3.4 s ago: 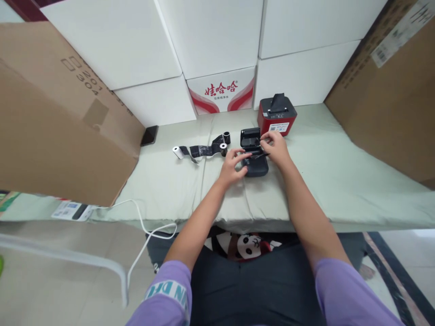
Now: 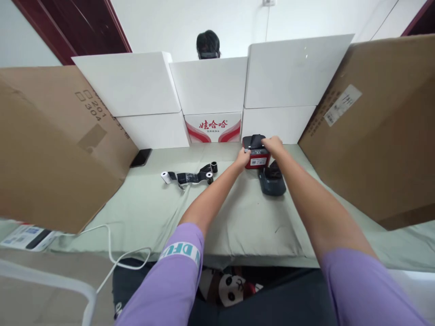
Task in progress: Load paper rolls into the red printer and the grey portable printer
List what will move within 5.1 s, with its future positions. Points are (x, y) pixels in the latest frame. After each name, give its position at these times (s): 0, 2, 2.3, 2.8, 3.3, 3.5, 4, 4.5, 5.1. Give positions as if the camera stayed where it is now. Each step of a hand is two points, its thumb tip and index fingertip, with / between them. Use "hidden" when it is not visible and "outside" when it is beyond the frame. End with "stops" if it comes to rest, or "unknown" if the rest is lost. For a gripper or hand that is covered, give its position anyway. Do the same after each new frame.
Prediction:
red printer: (256, 153) (236, 186) stops
black paper roll with white end: (209, 177) (209, 177) (209, 177) (209, 177) (209, 177) (209, 177) (209, 177) (210, 177) (203, 155)
black paper roll with white end: hidden (235, 177) (235, 177) (236, 181) (236, 175) (213, 170) (188, 193) stops
left hand: (251, 152)/(252, 147) (221, 187)/(221, 178) (221, 184)/(218, 176) (233, 177)/(236, 176) (227, 182)/(231, 181) (209, 176)/(209, 162) (191, 198)/(187, 194) (200, 177)/(198, 169) (202, 156)/(198, 152)
right hand: (261, 142)/(261, 143) (250, 162)/(242, 168) (251, 163)/(244, 164) (252, 164)/(245, 166) stops

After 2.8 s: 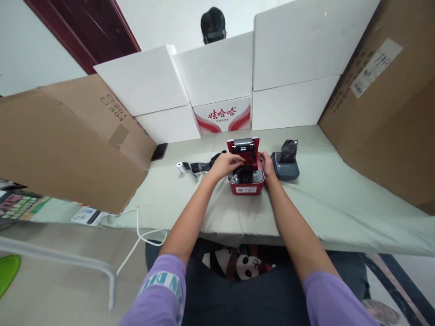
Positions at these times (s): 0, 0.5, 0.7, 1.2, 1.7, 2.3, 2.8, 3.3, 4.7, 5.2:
red printer: (246, 172) (246, 172) (245, 172) (245, 172) (245, 171) (245, 173) (245, 172) (245, 173) (246, 174) (261, 126)
black paper roll with white end: (220, 165) (220, 165) (220, 165) (220, 165) (220, 165) (211, 144) (242, 163) (244, 168) hidden hidden
black paper roll with white end: (245, 167) (245, 161) (221, 157) (201, 180) stops
left hand: (242, 164)/(246, 163) (237, 169)/(240, 168) (218, 163)/(218, 150) (204, 185)/(200, 182) (211, 165)/(209, 158) (209, 143)/(207, 141) (243, 166)/(240, 160) (240, 168)/(242, 169) (242, 185)/(235, 163) (262, 140)/(255, 126)
right hand: (263, 150)/(256, 152) (259, 151)/(255, 156) (260, 153)/(255, 158) (260, 151)/(255, 157) (260, 151)/(255, 155) (260, 152)/(255, 155) (259, 150)/(255, 155) (260, 150)/(255, 147) (259, 170)/(256, 163) (270, 127)/(267, 125)

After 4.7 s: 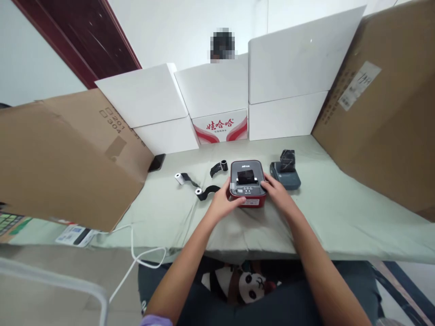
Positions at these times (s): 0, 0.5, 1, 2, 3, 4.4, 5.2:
red printer: (247, 183) (259, 135) (268, 146) (263, 146) stops
grey portable printer: (286, 176) (286, 176) (286, 176) (251, 184) (253, 183) stops
left hand: (244, 194)/(235, 172) (260, 149)/(253, 135) (261, 156)/(258, 142) (256, 199)/(241, 175) (256, 198)/(244, 177) stops
right hand: (259, 178)/(256, 171) (267, 136)/(265, 134) (285, 141)/(283, 147) (269, 161)/(262, 165) (268, 163)/(264, 163) (265, 176)/(264, 168) (255, 174)/(254, 171)

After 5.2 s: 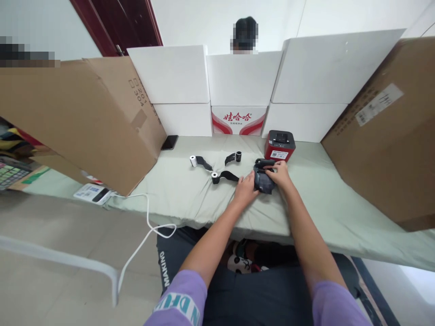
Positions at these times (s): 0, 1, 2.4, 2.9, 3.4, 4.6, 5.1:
thin black paper roll: (238, 157) (238, 157) (271, 158) (264, 165) (265, 165) hidden hidden
black paper roll with white end: (266, 169) (236, 141) (219, 164) stops
right hand: (265, 169)/(264, 167) (230, 144)/(232, 140) (273, 157)/(270, 159) (264, 165)/(266, 162) (265, 161)/(264, 160) (270, 169)/(269, 165) (267, 172)/(266, 165)

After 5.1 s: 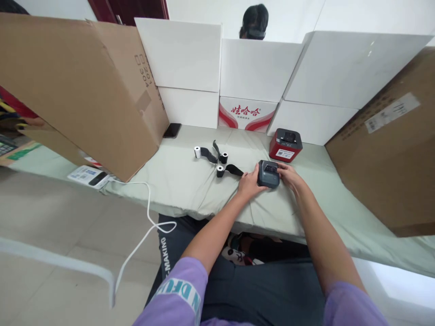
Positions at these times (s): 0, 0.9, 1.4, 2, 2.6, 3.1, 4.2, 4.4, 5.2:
red printer: (285, 145) (285, 145) (285, 145) (286, 145) (271, 162) stops
grey portable printer: (268, 175) (292, 172) (304, 177) (312, 179) stops
black paper roll with white end: hidden hidden hidden hidden hidden (270, 154) hidden hidden (234, 143)
left hand: (268, 188)/(257, 163) (265, 185)/(255, 166) (264, 176)/(268, 166) (283, 150)/(279, 143) (258, 160)/(256, 161) (260, 161)/(255, 160) unknown
right hand: (272, 170)/(271, 163) (279, 177)/(307, 168) (305, 161)/(328, 154) (289, 148)/(295, 142) (284, 164)/(285, 159) (286, 158)/(284, 157) stops

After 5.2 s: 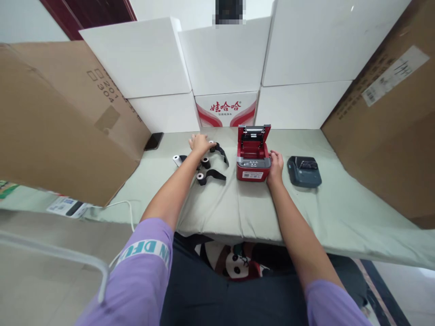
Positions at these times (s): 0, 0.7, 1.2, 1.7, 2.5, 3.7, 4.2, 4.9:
white paper roll with black tail: (177, 160) (178, 162) (179, 151) (190, 128) (200, 147) (178, 166) (182, 163) (188, 152)
left hand: (214, 143)/(208, 139) (181, 154)/(184, 150) (179, 155)/(183, 152) (184, 123)/(183, 126) (191, 129)/(206, 138) (170, 159)/(179, 160) (177, 159)/(179, 159) (185, 152)/(187, 153)

